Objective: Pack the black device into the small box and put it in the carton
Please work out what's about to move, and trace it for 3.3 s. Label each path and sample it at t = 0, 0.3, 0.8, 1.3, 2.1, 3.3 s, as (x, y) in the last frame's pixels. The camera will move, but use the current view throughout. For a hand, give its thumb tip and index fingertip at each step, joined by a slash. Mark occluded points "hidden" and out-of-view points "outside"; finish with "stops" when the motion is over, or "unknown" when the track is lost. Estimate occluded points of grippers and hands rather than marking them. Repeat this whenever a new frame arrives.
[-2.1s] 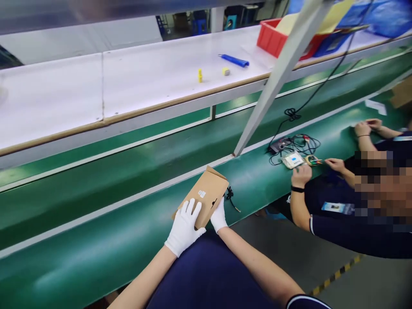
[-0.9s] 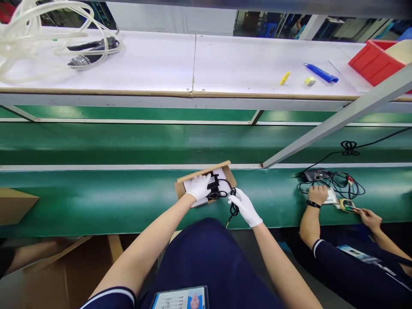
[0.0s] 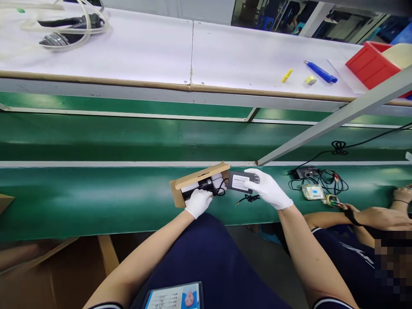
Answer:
black device with cable: (241, 181) (240, 178) (215, 206) (216, 190) (203, 185) (203, 184)
left hand: (211, 199)/(210, 197) (203, 204)/(204, 206) (209, 192)/(207, 190) (212, 205)/(211, 205) (203, 199)/(202, 195) (208, 196)/(209, 205)
right hand: (244, 182)/(243, 174) (242, 184)/(241, 175) (228, 213)/(219, 214) (221, 193)/(217, 185) (202, 180)/(200, 178) (211, 182)/(210, 181)

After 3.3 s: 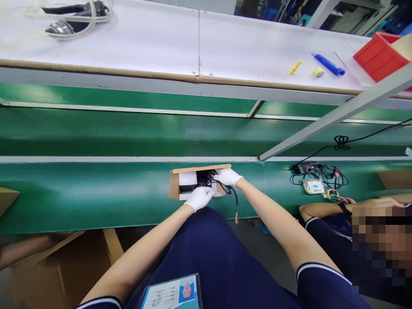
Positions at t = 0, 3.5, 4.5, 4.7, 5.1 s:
black device with cable: (207, 179) (203, 188) hidden hidden hidden
left hand: (213, 190)/(213, 198) (187, 167)/(187, 168) (181, 193)/(182, 190) (183, 195)/(182, 193) (190, 202)/(188, 196)
right hand: (215, 176)/(214, 176) (223, 168)/(224, 167) (222, 198)/(220, 197) (222, 198)/(220, 197) (218, 199)/(218, 200)

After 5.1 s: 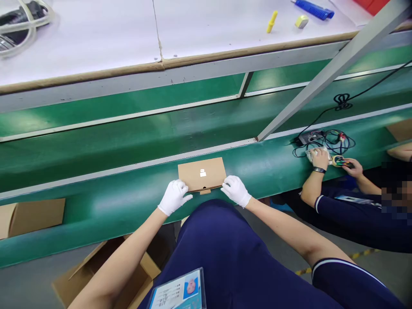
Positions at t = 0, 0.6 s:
left hand: (194, 196)/(191, 191) (203, 193)/(205, 177)
right hand: (221, 188)/(222, 189) (208, 191)/(205, 190)

